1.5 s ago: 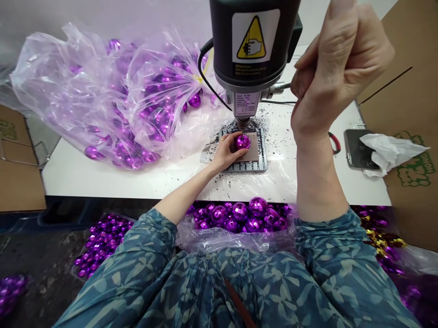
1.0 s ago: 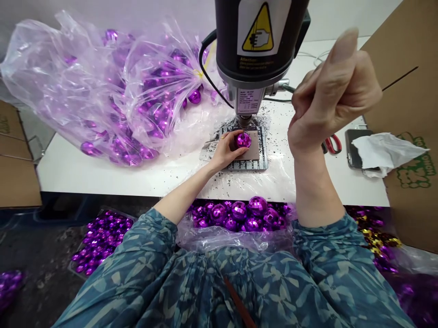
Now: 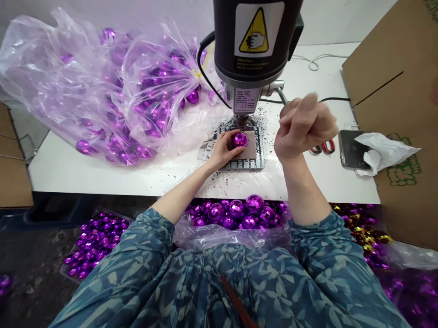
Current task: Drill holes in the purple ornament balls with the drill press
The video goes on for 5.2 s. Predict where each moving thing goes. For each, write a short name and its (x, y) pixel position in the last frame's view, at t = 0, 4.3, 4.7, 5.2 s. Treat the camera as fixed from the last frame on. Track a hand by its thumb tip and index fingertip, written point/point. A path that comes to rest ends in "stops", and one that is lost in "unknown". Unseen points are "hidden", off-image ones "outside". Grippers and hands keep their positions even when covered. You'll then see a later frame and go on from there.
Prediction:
drill press lever with red knob: (285, 100) (282, 129) stops
open clear bag of purple balls: (234, 222) (227, 229) (227, 245) (236, 241)
right hand: (311, 92)/(287, 122) (297, 208)/(307, 192) (317, 218)/(323, 204) (315, 218)/(315, 207)

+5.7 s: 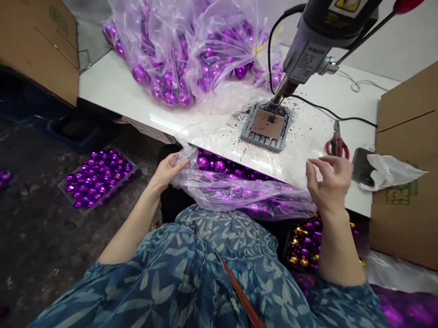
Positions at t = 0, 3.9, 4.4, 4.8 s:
open clear bag of purple balls: (240, 190) (231, 174) (232, 176) (232, 178)
left hand: (192, 161)/(185, 157) (233, 151)/(239, 138) unknown

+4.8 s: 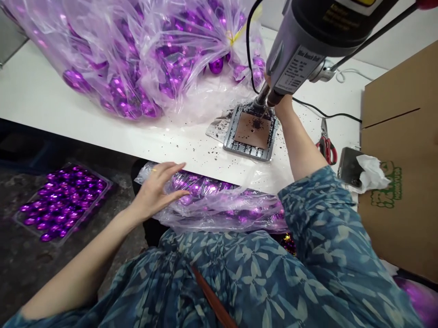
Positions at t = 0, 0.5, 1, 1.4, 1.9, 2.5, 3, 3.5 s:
open clear bag of purple balls: (219, 202) (222, 205) (230, 231) (202, 255) (218, 228) (207, 206) (191, 205) (174, 204)
left hand: (189, 191)/(187, 166) (158, 191)/(151, 184) (132, 173)/(114, 176) (141, 242)/(126, 230) unknown

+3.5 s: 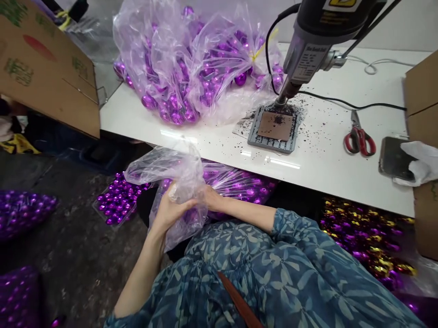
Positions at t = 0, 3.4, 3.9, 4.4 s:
open clear bag of purple balls: (205, 191) hidden hidden (145, 174)

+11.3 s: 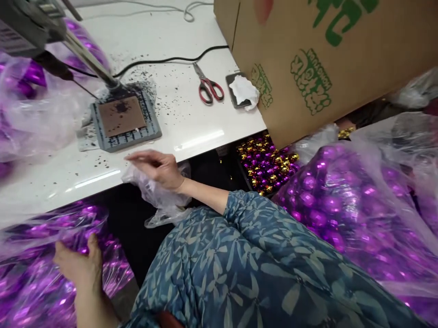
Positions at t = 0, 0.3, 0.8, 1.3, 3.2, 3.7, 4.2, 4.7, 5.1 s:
tied clear plastic bag: (157, 190) (176, 183) (181, 178) (185, 174) (188, 172) (185, 172) (185, 173) (187, 174) (190, 172)
yellow tie ribbon: hidden hidden hidden hidden (203, 163) (204, 167) (207, 162) (209, 156) (226, 145)
right hand: (126, 166)/(124, 165) (161, 136)/(160, 135) (197, 170)/(196, 161) (193, 179)/(197, 173) (211, 161)/(214, 155) (215, 155)/(219, 148) (215, 174)/(224, 160) (218, 144)/(219, 141) (270, 107)/(245, 116)

